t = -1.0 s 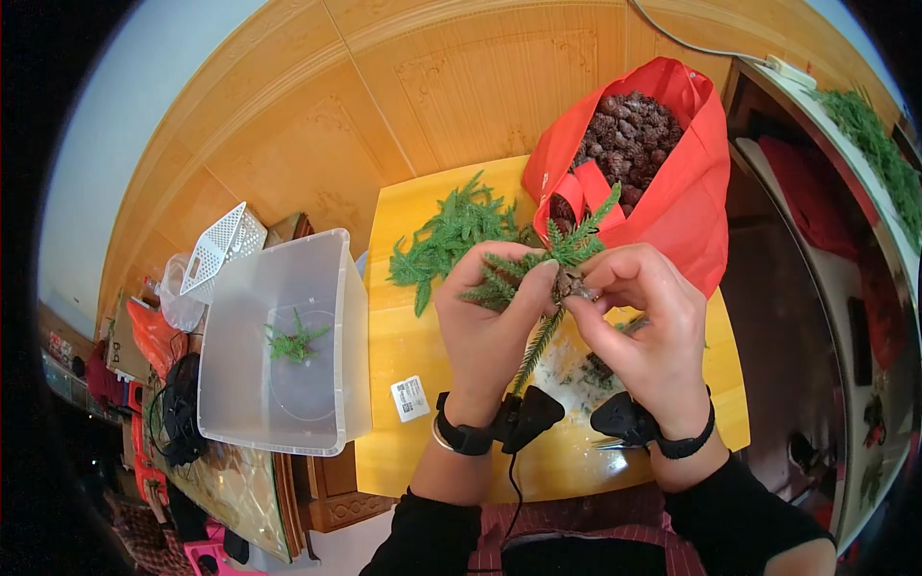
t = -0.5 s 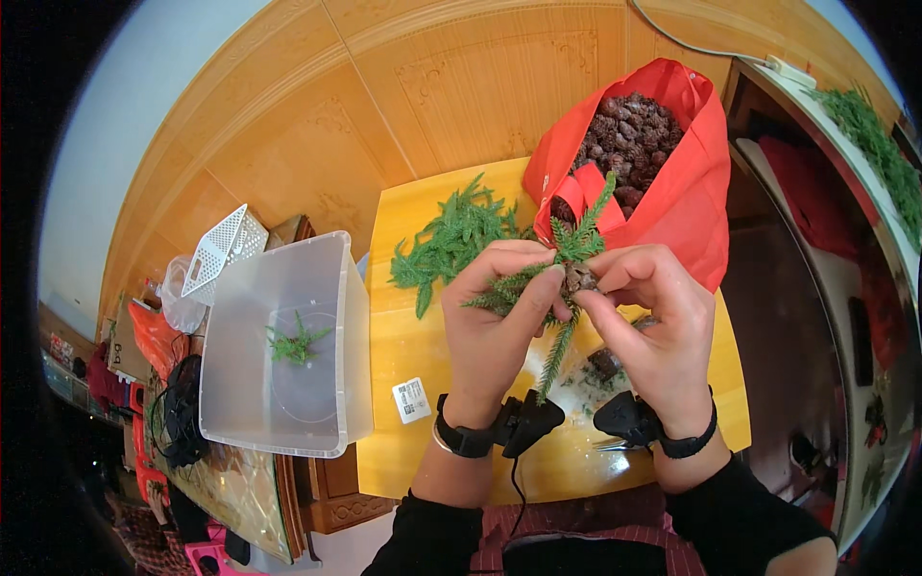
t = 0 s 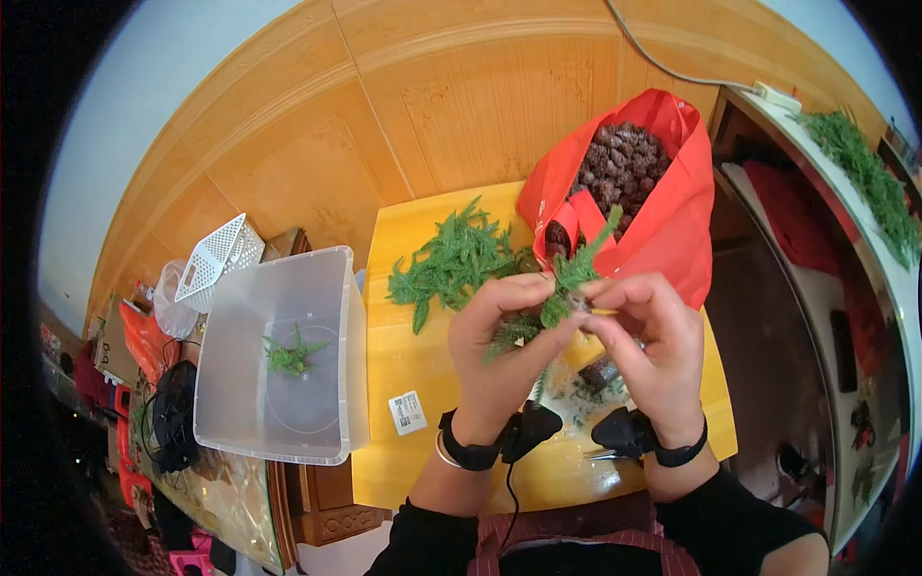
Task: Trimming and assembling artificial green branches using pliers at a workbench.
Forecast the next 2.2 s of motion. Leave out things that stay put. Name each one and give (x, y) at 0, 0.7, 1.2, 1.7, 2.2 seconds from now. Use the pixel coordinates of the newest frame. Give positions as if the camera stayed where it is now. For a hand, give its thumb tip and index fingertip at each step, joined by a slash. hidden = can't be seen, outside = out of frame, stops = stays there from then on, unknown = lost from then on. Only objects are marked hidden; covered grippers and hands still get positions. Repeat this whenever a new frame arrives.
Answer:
green artificial branch sprig with pine cone: (559, 298) (584, 398) (589, 408) (588, 401) (595, 396)
left hand: (572, 322)/(545, 296) (583, 403)/(586, 379) (579, 417)/(587, 397) (578, 408)/(585, 387) (580, 401)/(582, 388)
right hand: (594, 319)/(610, 304) (632, 385)/(644, 360) (619, 409)/(629, 360) (612, 392)/(606, 311) (614, 386)/(608, 330)

